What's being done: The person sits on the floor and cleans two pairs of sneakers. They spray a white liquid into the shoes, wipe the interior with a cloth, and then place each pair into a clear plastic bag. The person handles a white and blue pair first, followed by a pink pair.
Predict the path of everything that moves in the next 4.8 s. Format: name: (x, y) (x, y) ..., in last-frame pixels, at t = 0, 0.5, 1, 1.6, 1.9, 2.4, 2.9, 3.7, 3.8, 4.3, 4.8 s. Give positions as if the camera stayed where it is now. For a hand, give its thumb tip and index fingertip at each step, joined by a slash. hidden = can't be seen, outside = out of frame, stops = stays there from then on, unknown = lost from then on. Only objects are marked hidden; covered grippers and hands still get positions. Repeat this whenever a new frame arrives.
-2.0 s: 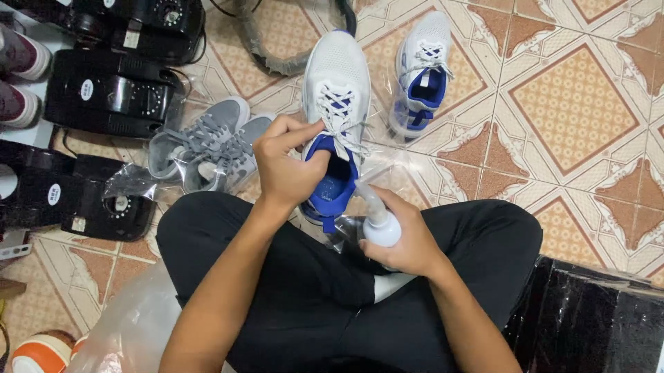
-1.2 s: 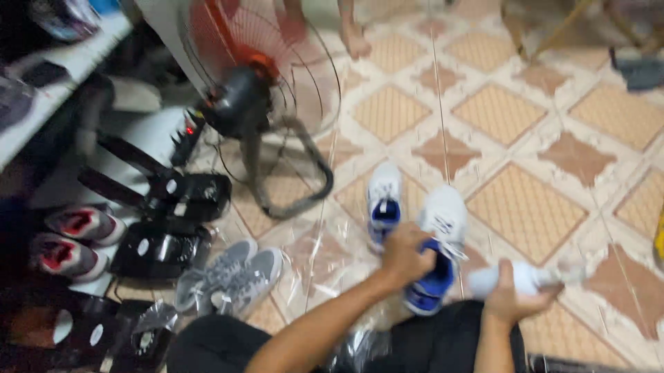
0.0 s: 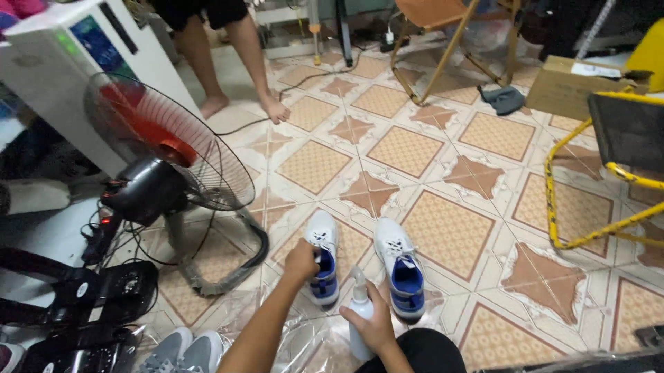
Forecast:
white and blue sneaker: (323, 258) (319, 255) (317, 254) (307, 247) (303, 250) (304, 260) (299, 267) (308, 280) (313, 277) (362, 255) (369, 265)
white spray bottle: (361, 316) (358, 310) (358, 328) (369, 337) (368, 341) (354, 353) (355, 357) (374, 338) (386, 316) (461, 263) (449, 268)
left hand: (313, 268)/(317, 255) (317, 255)/(316, 243) (322, 253)/(316, 248) (324, 254)/(315, 262) (324, 264)/(313, 276) (321, 279)/(312, 289) (319, 283)/(314, 292) (316, 283)/(306, 287) (320, 278)/(308, 284) (367, 251)/(365, 250) (397, 280)/(400, 275)
right hand: (342, 310)/(360, 283) (340, 312)/(354, 279) (338, 328)/(352, 299) (343, 337)/(355, 318) (342, 348)/(343, 316) (332, 370)/(326, 327) (334, 370)/(327, 329) (353, 356)/(352, 328) (365, 328)/(369, 305) (460, 251)/(466, 246) (453, 262)/(480, 273)

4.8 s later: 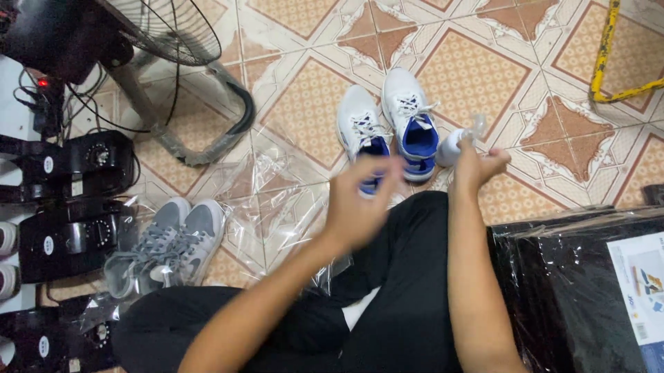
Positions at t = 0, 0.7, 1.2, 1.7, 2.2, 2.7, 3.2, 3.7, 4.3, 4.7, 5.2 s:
white and blue sneaker: (410, 122) (402, 131) (412, 139) (411, 150) (400, 145) (395, 141) (395, 142) (396, 143) (378, 159) (367, 181) (367, 181)
white and blue sneaker: (364, 138) (364, 138) (364, 154) (375, 159) (368, 160) (361, 155) (357, 151) (356, 148) (349, 181) (331, 198) (331, 198)
white spray bottle: (456, 145) (441, 167) stops
clear plastic bag: (285, 218) (285, 218) (295, 235) (301, 220) (303, 226) (298, 225) (305, 220) (269, 198) (273, 178) (286, 169) (299, 160)
left hand: (398, 174)/(403, 168) outside (251, 237)/(257, 228) (274, 258)/(273, 242) (282, 289)/(275, 233) (298, 297)/(288, 246) (309, 292)/(300, 262) (255, 239)/(258, 226) (246, 211)/(239, 203) (249, 189)/(248, 185) (290, 191)/(291, 187)
right hand: (461, 138)/(491, 148) (392, 162)/(408, 162) (376, 163)/(406, 157) (384, 168)/(414, 176) (388, 171)/(407, 166) (382, 168)/(402, 167) (384, 167)/(398, 164) (387, 162)/(398, 166) (381, 184)/(395, 182) (367, 170)/(378, 173) (327, 165)/(371, 154)

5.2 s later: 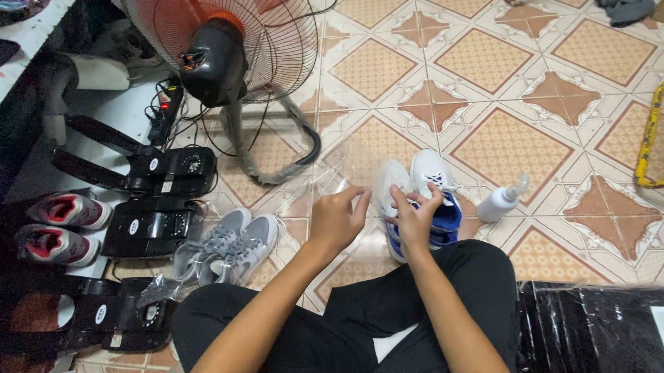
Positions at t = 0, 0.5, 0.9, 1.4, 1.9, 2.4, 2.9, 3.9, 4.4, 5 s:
clear plastic bag: (358, 186) (354, 205) (345, 204) (342, 206) (351, 207) (348, 208) (350, 207) (359, 196) (355, 199) (353, 207)
left hand: (366, 196)/(365, 194) (338, 225)/(338, 223) (323, 216)/(323, 218) (323, 215)/(323, 217) (323, 224)/(328, 215) (322, 224)/(326, 217) (322, 222)/(327, 216) (322, 218)/(326, 210) (315, 216)/(320, 206) (320, 218)/(317, 204)
right hand: (394, 186)/(430, 186) (398, 211)/(396, 201) (372, 239)/(382, 198) (383, 219)/(384, 202) (396, 213)/(396, 200) (398, 211)/(399, 202) (403, 213)/(402, 204) (419, 203)/(420, 192) (408, 209)/(408, 198) (404, 214)/(408, 210)

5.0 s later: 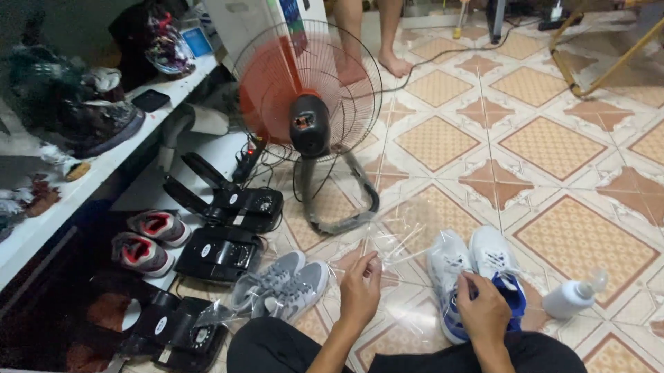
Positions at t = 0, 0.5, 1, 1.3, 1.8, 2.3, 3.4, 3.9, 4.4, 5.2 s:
clear plastic bag: (410, 264) (411, 260) (406, 255) (406, 260) (407, 256) (408, 246) (430, 231) (430, 228) (424, 230) (421, 242)
left hand: (378, 269)/(376, 255) (386, 273)/(386, 264) (383, 283)/(387, 276) (385, 277)/(388, 270) (387, 264)/(391, 258) (385, 262)/(385, 255) (389, 216)/(393, 203) (389, 239)/(380, 237) (390, 247)/(390, 246) (383, 251)/(385, 252)
right hand: (462, 281)/(467, 277) (460, 281)/(461, 274) (459, 277)/(459, 274) (447, 284)/(451, 278) (451, 280)/(453, 273) (446, 272)/(452, 269) (483, 231)/(486, 232) (472, 252)/(476, 252) (470, 251)/(479, 246) (461, 277)/(463, 274)

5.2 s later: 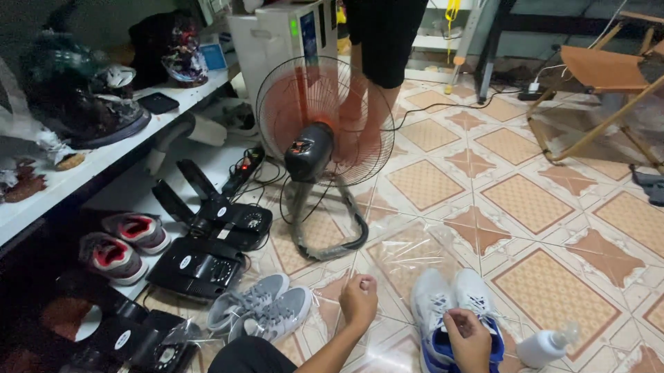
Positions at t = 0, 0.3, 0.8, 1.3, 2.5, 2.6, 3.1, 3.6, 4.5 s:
white and blue sneaker: (478, 316) (478, 316) (478, 316) (482, 315) (484, 284) (483, 295) (499, 279) (509, 276) (457, 279)
white and blue sneaker: (436, 320) (436, 320) (436, 320) (441, 324) (444, 293) (441, 303) (461, 292) (469, 291) (435, 309)
clear plastic bag: (410, 278) (407, 281) (400, 273) (403, 252) (432, 194) (433, 200) (419, 211) (415, 210) (428, 205)
left hand: (372, 283)/(373, 284) (367, 280)/(366, 284) (372, 284)/(365, 285) (389, 270)/(385, 275) (431, 221)/(422, 226) (433, 227)/(420, 229) (405, 250)/(395, 241) (409, 247)/(410, 232) (412, 238)/(428, 206)
right hand: (446, 317)/(448, 314) (448, 320)/(451, 314) (444, 320)/(454, 315) (444, 331)/(476, 328) (445, 320)/(475, 323) (447, 329)/(472, 332) (486, 319)/(496, 319) (499, 322)/(505, 317) (472, 319)/(466, 313)

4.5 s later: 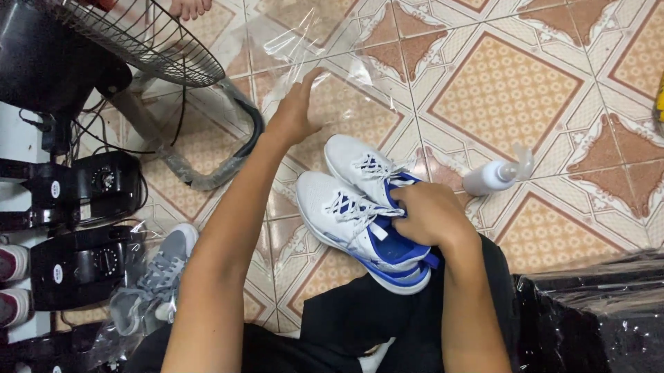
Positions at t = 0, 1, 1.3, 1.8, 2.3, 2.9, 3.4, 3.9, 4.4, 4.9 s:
white and blue sneaker: (376, 180) (369, 165) (375, 164) (376, 158) (370, 158) (367, 163) (361, 167) (360, 159) stops
white and blue sneaker: (358, 228) (348, 210) (353, 207) (345, 191) (340, 193) (337, 201) (344, 216) (333, 199) (326, 198) (330, 207)
clear plastic bag: (320, 67) (308, 71) (303, 80) (301, 103) (293, 114) (278, 132) (273, 120) (287, 119) (262, 138) (274, 119)
left hand: (317, 126)/(320, 70) (312, 110)/(309, 105) (305, 126)/(304, 123) (290, 168)/(285, 147) (304, 167)/(307, 161) (304, 197)/(299, 186) (338, 144)/(337, 143) (332, 178)/(336, 172) (333, 200)/(335, 194) (358, 161)/(358, 159)
right hand: (403, 221)/(399, 209) (395, 213)/(396, 202) (395, 211)/(401, 203) (385, 203)/(391, 198) (375, 204)/(384, 199) (377, 212)/(376, 202) (375, 211)/(369, 202) (375, 209)/(367, 195) stops

